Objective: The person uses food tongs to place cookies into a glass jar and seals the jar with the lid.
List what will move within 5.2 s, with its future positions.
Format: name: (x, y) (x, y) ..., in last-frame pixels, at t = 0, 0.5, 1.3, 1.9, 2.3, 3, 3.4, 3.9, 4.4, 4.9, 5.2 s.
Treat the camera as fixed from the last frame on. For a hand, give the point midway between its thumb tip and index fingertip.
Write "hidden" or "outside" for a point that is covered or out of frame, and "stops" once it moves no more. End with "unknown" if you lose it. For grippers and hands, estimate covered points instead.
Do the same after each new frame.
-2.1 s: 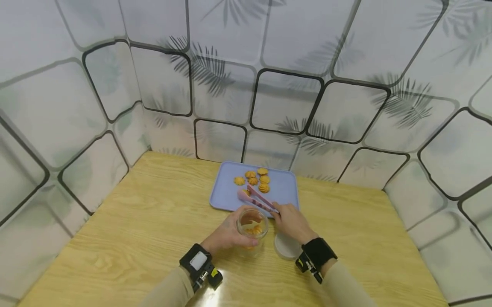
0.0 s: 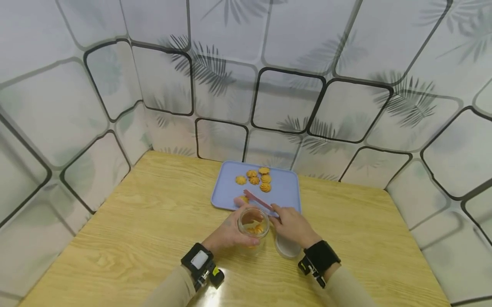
pink food tongs: (258, 203) (265, 196) (247, 202) (252, 203) (265, 202) (281, 218) (277, 231) (276, 232) (276, 231) (281, 221) (284, 203)
golden cookie: (244, 200) (236, 200) (232, 199) (237, 197) (250, 192) (258, 203) (252, 218) (251, 220) (255, 220) hidden hidden
right hand: (270, 211) (278, 212) (259, 211) (266, 211) (279, 213) (300, 233) (297, 243) (296, 242) (297, 241) (298, 230) (296, 214)

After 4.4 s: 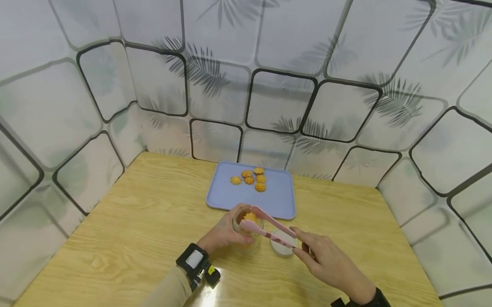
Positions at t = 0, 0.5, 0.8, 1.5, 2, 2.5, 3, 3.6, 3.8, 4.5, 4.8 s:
pink food tongs: (271, 229) (276, 219) (278, 202) (271, 194) (271, 196) (274, 203) (278, 204) (277, 212) (274, 220) (270, 231) (269, 232)
golden cookie: (261, 187) (261, 187) (261, 187) (261, 187) (261, 186) (263, 194) (267, 195) (257, 195) (252, 203) (244, 218) (245, 218)
right hand: (291, 239) (292, 228) (290, 212) (282, 204) (282, 207) (288, 218) (292, 218) (295, 226) (293, 233) (289, 242) (289, 242)

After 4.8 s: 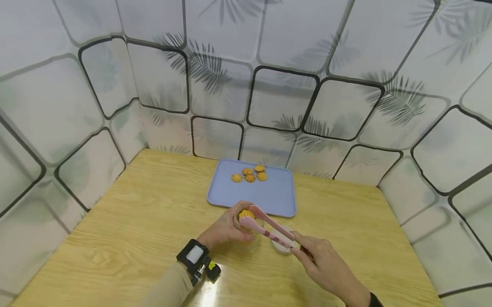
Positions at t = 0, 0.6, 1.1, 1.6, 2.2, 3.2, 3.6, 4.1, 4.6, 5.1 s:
pink food tongs: (270, 229) (270, 229) (279, 206) (280, 193) (273, 184) (279, 196) (280, 201) (274, 222) (271, 228) (270, 227)
golden cookie: (262, 177) (262, 177) (262, 177) (262, 177) (262, 176) (267, 188) (266, 190) (248, 211) (246, 219) hidden
right hand: (289, 240) (288, 239) (295, 218) (290, 203) (282, 195) (292, 211) (296, 213) (295, 234) (291, 240) (289, 239)

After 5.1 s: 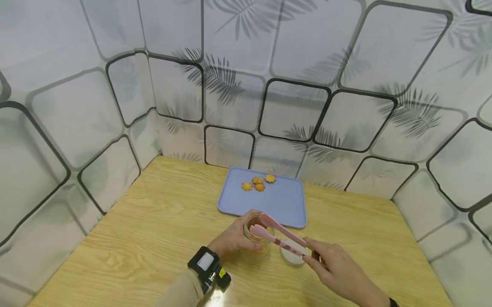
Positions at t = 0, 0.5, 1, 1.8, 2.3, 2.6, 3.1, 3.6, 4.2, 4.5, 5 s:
pink food tongs: (281, 235) (286, 215) (288, 197) (281, 189) (280, 189) (282, 192) (287, 204) (287, 213) (288, 229) (285, 236) (284, 238)
golden cookie: (271, 178) (271, 178) (271, 178) (270, 178) (271, 178) (274, 181) (278, 193) (272, 197) (266, 212) (262, 220) (261, 223)
right hand: (300, 249) (302, 230) (299, 206) (291, 202) (289, 200) (293, 204) (299, 220) (301, 227) (307, 245) (305, 252) (304, 251)

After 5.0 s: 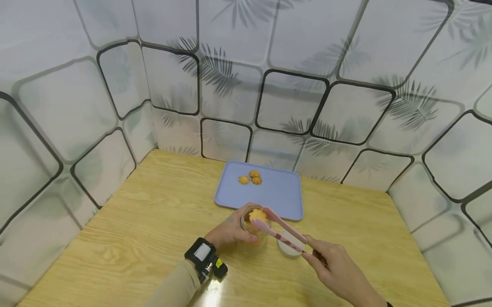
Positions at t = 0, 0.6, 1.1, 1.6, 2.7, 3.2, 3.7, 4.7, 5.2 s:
pink food tongs: (281, 231) (283, 231) (282, 200) (270, 190) (270, 193) (275, 197) (283, 210) (276, 229) (275, 204)
golden cookie: (257, 181) (257, 181) (257, 181) (259, 179) (261, 185) (262, 187) (261, 195) hidden hidden
right hand: (301, 244) (302, 245) (295, 213) (281, 201) (283, 206) (287, 212) (298, 225) (296, 241) (288, 217)

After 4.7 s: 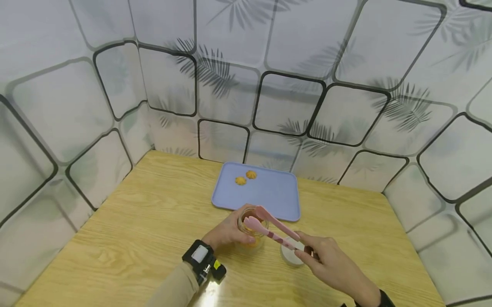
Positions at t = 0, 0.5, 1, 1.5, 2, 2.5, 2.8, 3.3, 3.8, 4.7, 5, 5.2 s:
pink food tongs: (274, 229) (272, 205) (257, 191) (253, 186) (257, 189) (262, 195) (269, 197) (278, 208) (274, 226) (279, 212) (276, 197) (272, 195)
golden cookie: (241, 181) (241, 181) (241, 181) (242, 180) (246, 181) (251, 184) (256, 186) (256, 193) (250, 213) (256, 220) hidden hidden
right hand: (293, 241) (285, 218) (268, 202) (261, 196) (266, 201) (275, 209) (282, 212) (295, 222) (294, 240) (296, 227) (288, 208) (283, 205)

